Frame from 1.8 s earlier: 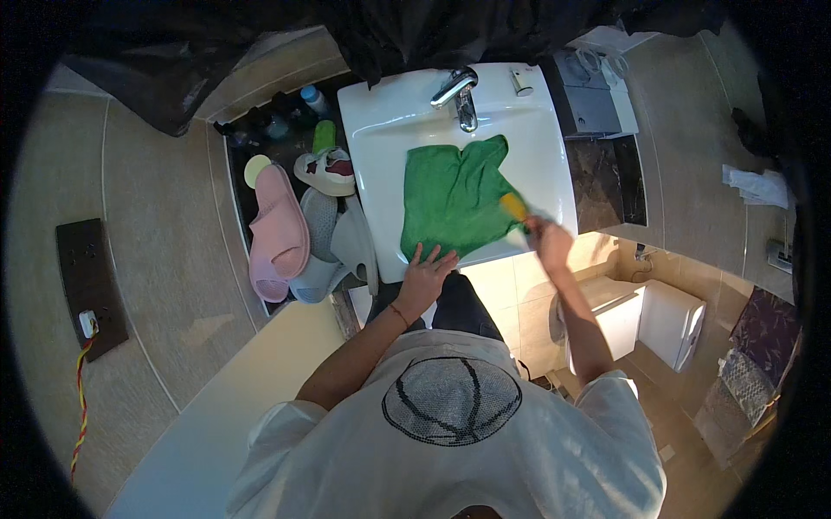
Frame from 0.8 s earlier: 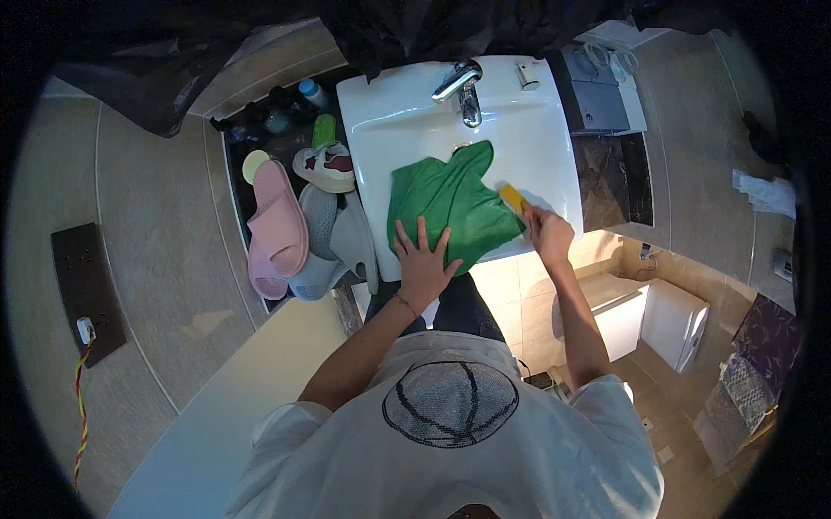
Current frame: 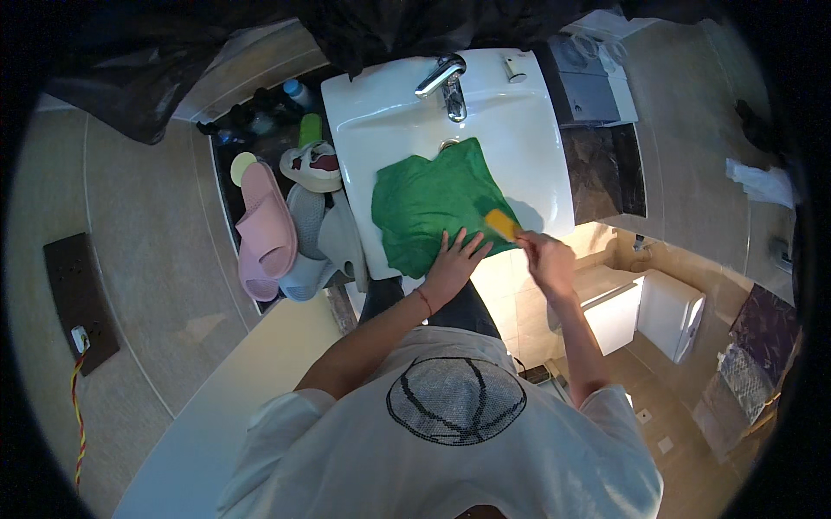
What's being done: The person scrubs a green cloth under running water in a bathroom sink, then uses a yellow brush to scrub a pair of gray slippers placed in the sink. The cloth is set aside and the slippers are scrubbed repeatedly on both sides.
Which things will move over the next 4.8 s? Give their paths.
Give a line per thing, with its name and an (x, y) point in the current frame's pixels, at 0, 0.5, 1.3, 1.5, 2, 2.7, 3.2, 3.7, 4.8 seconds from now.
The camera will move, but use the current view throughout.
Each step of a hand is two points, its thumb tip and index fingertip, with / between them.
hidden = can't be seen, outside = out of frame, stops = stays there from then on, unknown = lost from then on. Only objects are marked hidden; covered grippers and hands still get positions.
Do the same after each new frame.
green cloth: (439, 205) (438, 204) (438, 205) (442, 207) (445, 202) (455, 210) (455, 210) (455, 210) (435, 147)
yellow brush with orange handle: (512, 232) (484, 225) (484, 215) (488, 173) (476, 154) (466, 141) (469, 146) (494, 74) (510, 71)
left hand: (471, 262)/(487, 242) (473, 265)/(485, 245) (477, 267)/(488, 246) (479, 268)/(491, 248) (476, 266)/(486, 246) (435, 99)/(432, 86) (416, 144)/(419, 142) (459, 132)/(454, 132) (415, 150)/(444, 155)
right hand: (522, 241)/(520, 236) (493, 231)/(493, 226) (497, 208)/(498, 206) (495, 180)/(499, 179) (483, 159)/(481, 153) (472, 145)/(468, 147) (476, 145)/(471, 151) (505, 97)/(504, 82) (435, 166)/(444, 156)

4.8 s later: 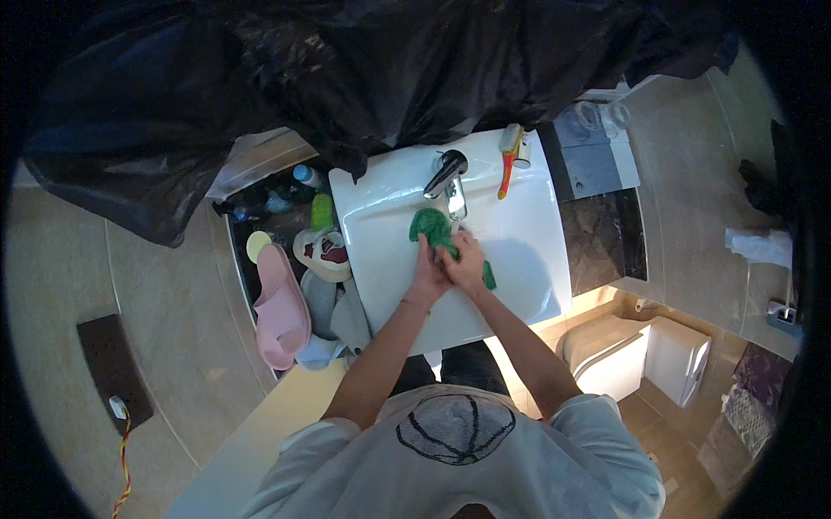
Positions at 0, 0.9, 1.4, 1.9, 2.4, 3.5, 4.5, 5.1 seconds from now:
green cloth: (439, 236) (451, 253) (449, 235) (455, 235) (453, 249) (498, 274) (419, 244) (403, 284)
left hand: (421, 234)/(449, 236) (434, 233)/(449, 236) (429, 223)/(448, 226) (441, 211)/(446, 212) (440, 227)/(451, 230) (476, 276)/(486, 260) (390, 242)/(394, 227) (393, 279)/(394, 260)
right hand: (440, 250)/(449, 239) (447, 223)/(454, 221) (428, 243)/(431, 246) (469, 214)/(467, 227) (458, 218)/(467, 221) (507, 308)/(501, 294) (420, 239)/(439, 227) (389, 331)/(395, 300)

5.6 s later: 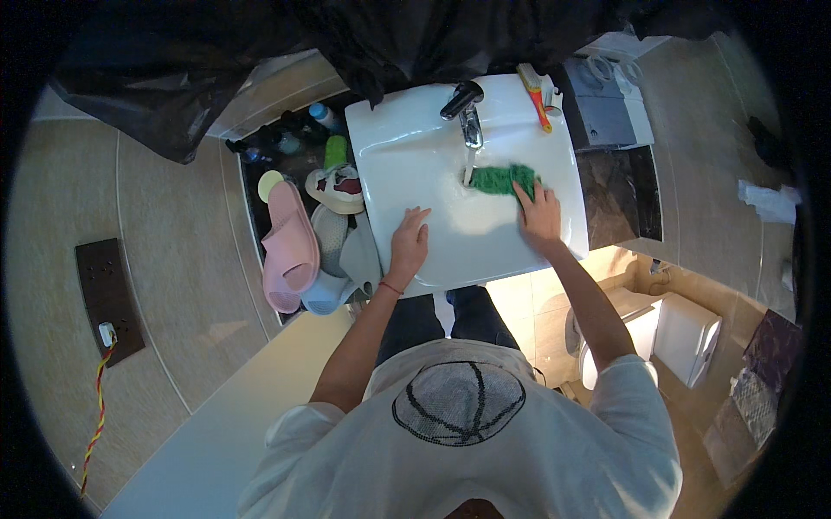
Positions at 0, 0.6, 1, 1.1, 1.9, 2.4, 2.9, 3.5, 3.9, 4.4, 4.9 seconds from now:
green cloth: (506, 180) (459, 176) (451, 181) (460, 207) (460, 181) (466, 198) (470, 185) (458, 193) (473, 176) (461, 176) (460, 199)
left hand: (426, 226)/(427, 210) (443, 186)/(449, 185) (443, 179)/(461, 176) (456, 179)/(471, 179) (443, 159)/(466, 167) (461, 172)/(472, 176) (452, 165)/(447, 157) (450, 167)/(464, 169) (456, 162)/(440, 157) (442, 159)/(443, 168) (457, 169)/(470, 172)
right hand: (519, 211)/(514, 184) (475, 179)/(481, 167) (435, 178)/(449, 181) (453, 169)/(464, 173) (446, 169)/(454, 169) (470, 168)/(475, 169) (488, 163)/(483, 167) (461, 165)/(468, 170) (501, 170)/(514, 153) (478, 157)/(467, 163) (462, 165)/(467, 170)

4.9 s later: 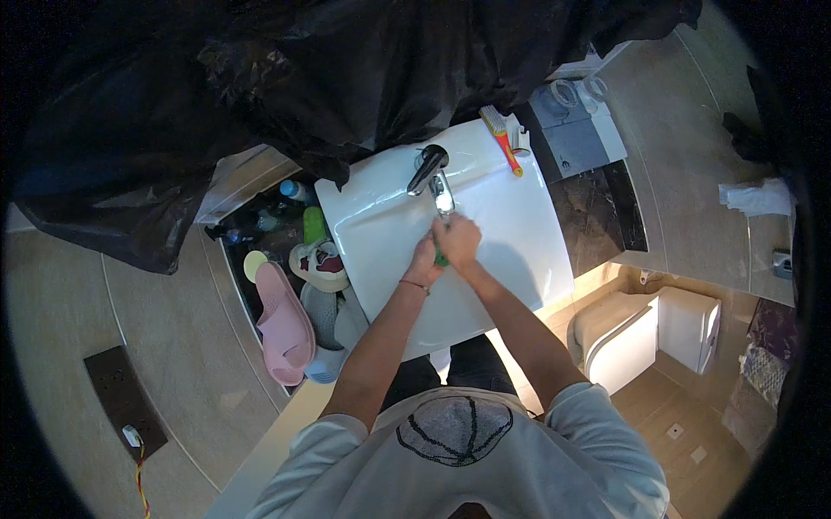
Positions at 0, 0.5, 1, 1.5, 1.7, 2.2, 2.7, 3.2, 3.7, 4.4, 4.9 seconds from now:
green cloth: (441, 253) (440, 248) (440, 237) (443, 236) (441, 253) (437, 240) (449, 234) (445, 238) (439, 226) (443, 234) (461, 264)
left hand: (435, 223)/(448, 223) (441, 224)/(442, 218) (424, 216)/(437, 219) (433, 221)/(447, 218) (431, 223)/(445, 223) (419, 213)/(449, 219) (428, 211)/(445, 214) (433, 216)/(449, 222) (408, 200)/(423, 209) (401, 206)/(417, 217) (456, 237)/(462, 233)
right hand: (438, 221)/(444, 225) (462, 241)/(460, 235) (422, 248)/(420, 240) (415, 226)/(430, 227) (426, 215)/(440, 218) (410, 266)/(415, 257) (451, 214)/(458, 212) (428, 247)/(432, 239) (455, 209)/(451, 215) (437, 247)/(443, 223) (471, 280)/(477, 266)

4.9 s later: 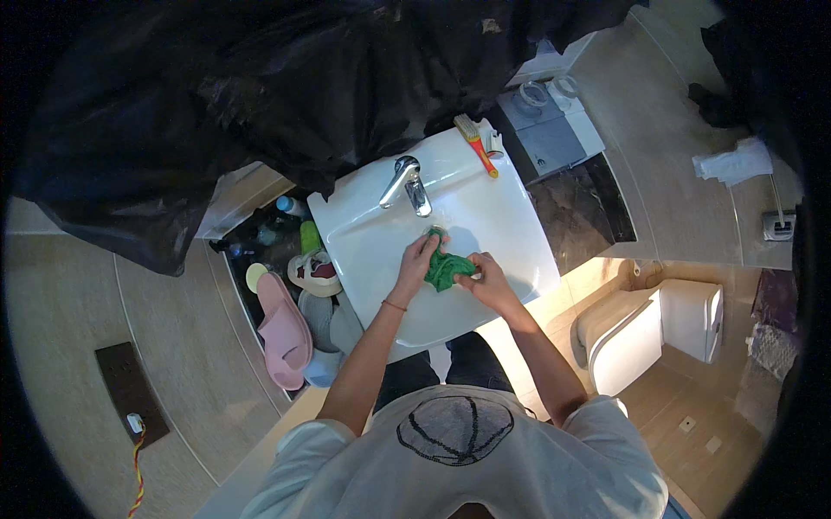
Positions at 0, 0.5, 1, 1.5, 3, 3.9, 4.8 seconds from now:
green cloth: (447, 266) (443, 275) (433, 267) (421, 247) (465, 223) (591, 303) (548, 223)
left hand: (440, 240)/(446, 237) (445, 251)/(454, 242) (451, 244)/(448, 257) (428, 227)/(427, 239) (391, 163)/(401, 171) (541, 266)/(539, 269) (510, 283)/(509, 272)
right hand: (457, 280)/(462, 266) (450, 242)/(429, 258) (418, 285)/(423, 279) (406, 272)/(412, 261) (526, 220)/(541, 219) (640, 289)/(643, 286) (524, 202)/(541, 186)

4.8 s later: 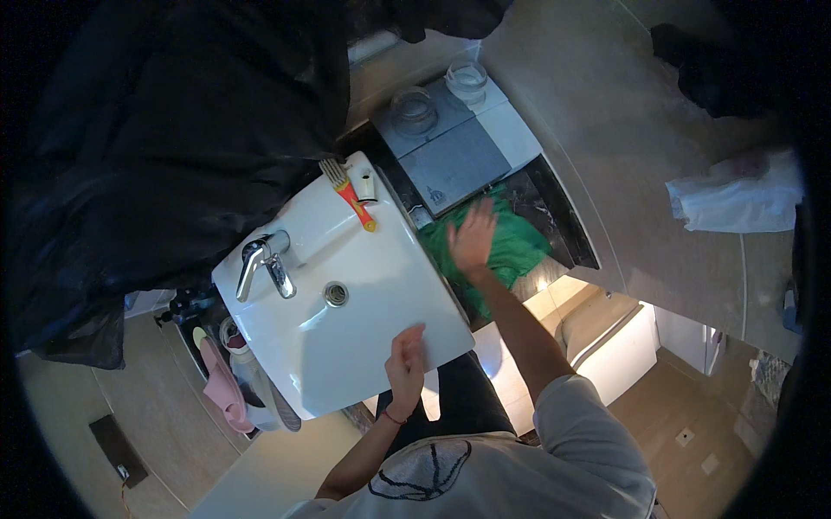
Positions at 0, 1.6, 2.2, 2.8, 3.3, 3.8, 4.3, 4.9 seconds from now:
green cloth: (487, 247) (406, 195) (468, 269) (422, 174) (463, 280) (489, 279) (492, 283) (468, 159)
left hand: (416, 342)/(416, 329) (427, 351)/(429, 341) (425, 348)/(429, 340) (426, 349)/(428, 338) (435, 271)/(442, 260) (441, 261)/(443, 250) (430, 269)/(434, 264) (432, 256)/(428, 236)
right hand: (455, 225)/(475, 201) (415, 203)/(412, 213) (471, 246)/(475, 235) (417, 197)/(417, 178) (476, 270)/(485, 266) (527, 287)/(547, 286) (566, 248)/(575, 249) (496, 149)/(500, 133)

